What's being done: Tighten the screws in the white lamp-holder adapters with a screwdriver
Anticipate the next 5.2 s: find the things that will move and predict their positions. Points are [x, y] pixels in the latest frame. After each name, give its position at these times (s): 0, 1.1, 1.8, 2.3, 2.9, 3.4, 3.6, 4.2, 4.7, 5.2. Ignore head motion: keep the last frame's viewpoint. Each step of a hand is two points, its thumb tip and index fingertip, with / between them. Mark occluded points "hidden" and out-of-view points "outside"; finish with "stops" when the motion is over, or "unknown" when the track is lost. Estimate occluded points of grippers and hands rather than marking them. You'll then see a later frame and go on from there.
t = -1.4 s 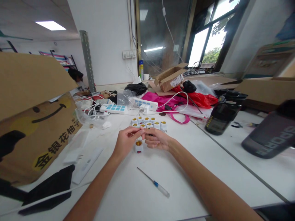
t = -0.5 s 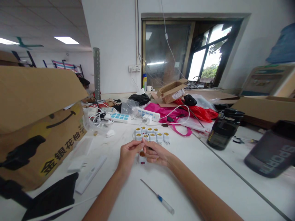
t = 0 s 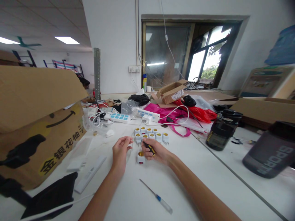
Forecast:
black and yellow screwdriver: [147, 145] [156, 137] [156, 137] [154, 134] [153, 135] [151, 136] [151, 136] [151, 137] [152, 135] [154, 133]
left hand: [131, 136]/[130, 138] [134, 139]/[133, 140] [138, 141]/[136, 141] [140, 142]/[137, 143] [139, 141]/[136, 141] [138, 140]/[135, 141] [138, 140]/[135, 141] [137, 140]/[135, 141] [138, 141]/[136, 141] [139, 143]/[136, 140]
right hand: [142, 138]/[145, 147] [148, 138]/[154, 142] [149, 139]/[155, 140] [153, 131]/[158, 135] [152, 132]/[157, 136] [150, 132]/[157, 138] [149, 132]/[157, 138] [150, 132]/[155, 137] [153, 129]/[157, 134] [156, 127]/[159, 133]

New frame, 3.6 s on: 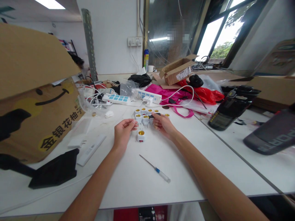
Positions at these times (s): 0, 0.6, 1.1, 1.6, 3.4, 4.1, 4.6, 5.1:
left hand: [138, 119]/[135, 121] [137, 119]/[134, 120] [138, 121]/[135, 120] [140, 122]/[136, 119] [144, 134]/[140, 128] [136, 137]/[135, 138] [134, 135]/[132, 136] [134, 131]/[134, 133]
right hand: [151, 112]/[158, 118] [152, 111]/[157, 117] [155, 108]/[159, 114] [159, 105]/[161, 113] unknown

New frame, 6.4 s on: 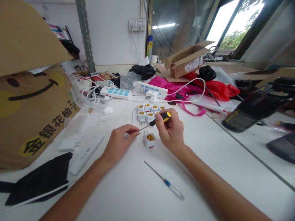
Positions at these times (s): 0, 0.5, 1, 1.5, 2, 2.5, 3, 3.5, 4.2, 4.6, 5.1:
black and yellow screwdriver: [154, 122] [157, 119] [158, 118] [171, 114] [164, 124] [168, 121] [170, 116] [166, 118] [158, 129] [157, 132] [162, 128]
small metal screw: hidden hidden [140, 132] [149, 128] [146, 145] [142, 163] stops
left hand: [140, 132]/[140, 132] [140, 132]/[141, 131] [144, 135]/[142, 129] [151, 143]/[150, 134] [148, 147]/[150, 136] [149, 147]/[148, 146] [148, 166]/[147, 154] [143, 168]/[141, 163] [145, 143]/[150, 135] [145, 142]/[149, 137] [146, 145]/[150, 134]
right hand: [156, 115]/[159, 118] [162, 107]/[162, 113] [163, 107]/[163, 112] [177, 101]/[176, 107] [166, 113]/[167, 119] [172, 108]/[172, 115] [176, 102]/[174, 111] [170, 106]/[169, 114] [157, 124]/[159, 124] [155, 129]/[156, 128] [165, 116]/[165, 121]

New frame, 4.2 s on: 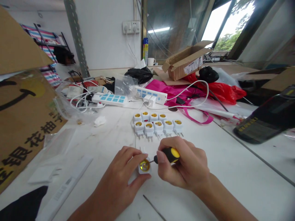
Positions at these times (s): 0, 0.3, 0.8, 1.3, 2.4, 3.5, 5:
black and yellow screwdriver: [160, 158] [159, 163] [167, 160] [146, 191] [173, 148] [169, 143] [162, 157]
white lamp-holder adapter: [144, 167] [145, 168] [143, 168] [142, 170] [142, 170] [142, 170] [150, 181]
small metal screw: [139, 216] [139, 216] [139, 216] [139, 216] [146, 179] hidden hidden
left hand: [144, 168]/[149, 158] [143, 168]/[148, 163] [145, 171]/[149, 158] [140, 157]/[143, 155] [156, 194]/[151, 179] [143, 160]/[146, 165] [152, 195]/[154, 168]
right hand: [159, 150]/[161, 152] [155, 157]/[158, 158] [170, 140]/[170, 148] [140, 176]/[143, 179] [178, 124]/[176, 135] [179, 126]/[174, 132] [161, 142]/[165, 151]

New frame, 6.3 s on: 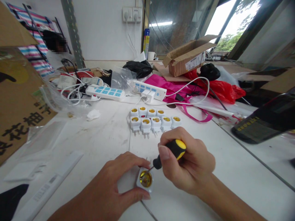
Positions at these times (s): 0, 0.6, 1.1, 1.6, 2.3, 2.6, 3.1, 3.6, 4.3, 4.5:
black and yellow screwdriver: [159, 162] [160, 163] [159, 164] [164, 162] [171, 158] [169, 159] [160, 166] [160, 166] [170, 153] [168, 153]
left hand: [147, 194]/[148, 170] [148, 196]/[149, 171] [148, 194]/[149, 171] [151, 197]/[150, 171] [144, 173]/[144, 177] [143, 167]/[141, 173] [144, 170]/[142, 173] [144, 170]/[142, 174] [138, 164]/[142, 168] [140, 164]/[143, 170]
right hand: [158, 146]/[163, 152] [158, 146]/[162, 153] [160, 149]/[163, 154] [163, 145]/[168, 152] [173, 135]/[175, 146] [169, 140]/[173, 149] [155, 156]/[159, 158] [156, 155]/[159, 157] [174, 133]/[176, 140] [173, 134]/[175, 141]

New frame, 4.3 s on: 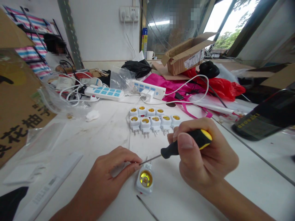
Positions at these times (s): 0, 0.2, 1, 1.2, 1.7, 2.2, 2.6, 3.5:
black and yellow screwdriver: [169, 152] [167, 151] [165, 153] [163, 152] [164, 149] [167, 150] [174, 161] [160, 167]
small metal screw: [140, 165] [140, 163] [140, 162] [140, 160] [137, 159] [140, 169] [146, 187] hidden
left hand: [138, 164]/[142, 168] [140, 164]/[143, 169] [140, 163]/[144, 171] [138, 162]/[143, 171] [137, 160]/[135, 164] [144, 175]/[143, 163] [149, 193]/[149, 171] [148, 195]/[149, 173]
right hand: [172, 132]/[175, 138] [171, 133]/[174, 139] [166, 135]/[172, 143] [163, 136]/[169, 141] [168, 132]/[170, 138] [169, 130]/[172, 136] [174, 136]/[177, 145] [158, 151]/[162, 157]

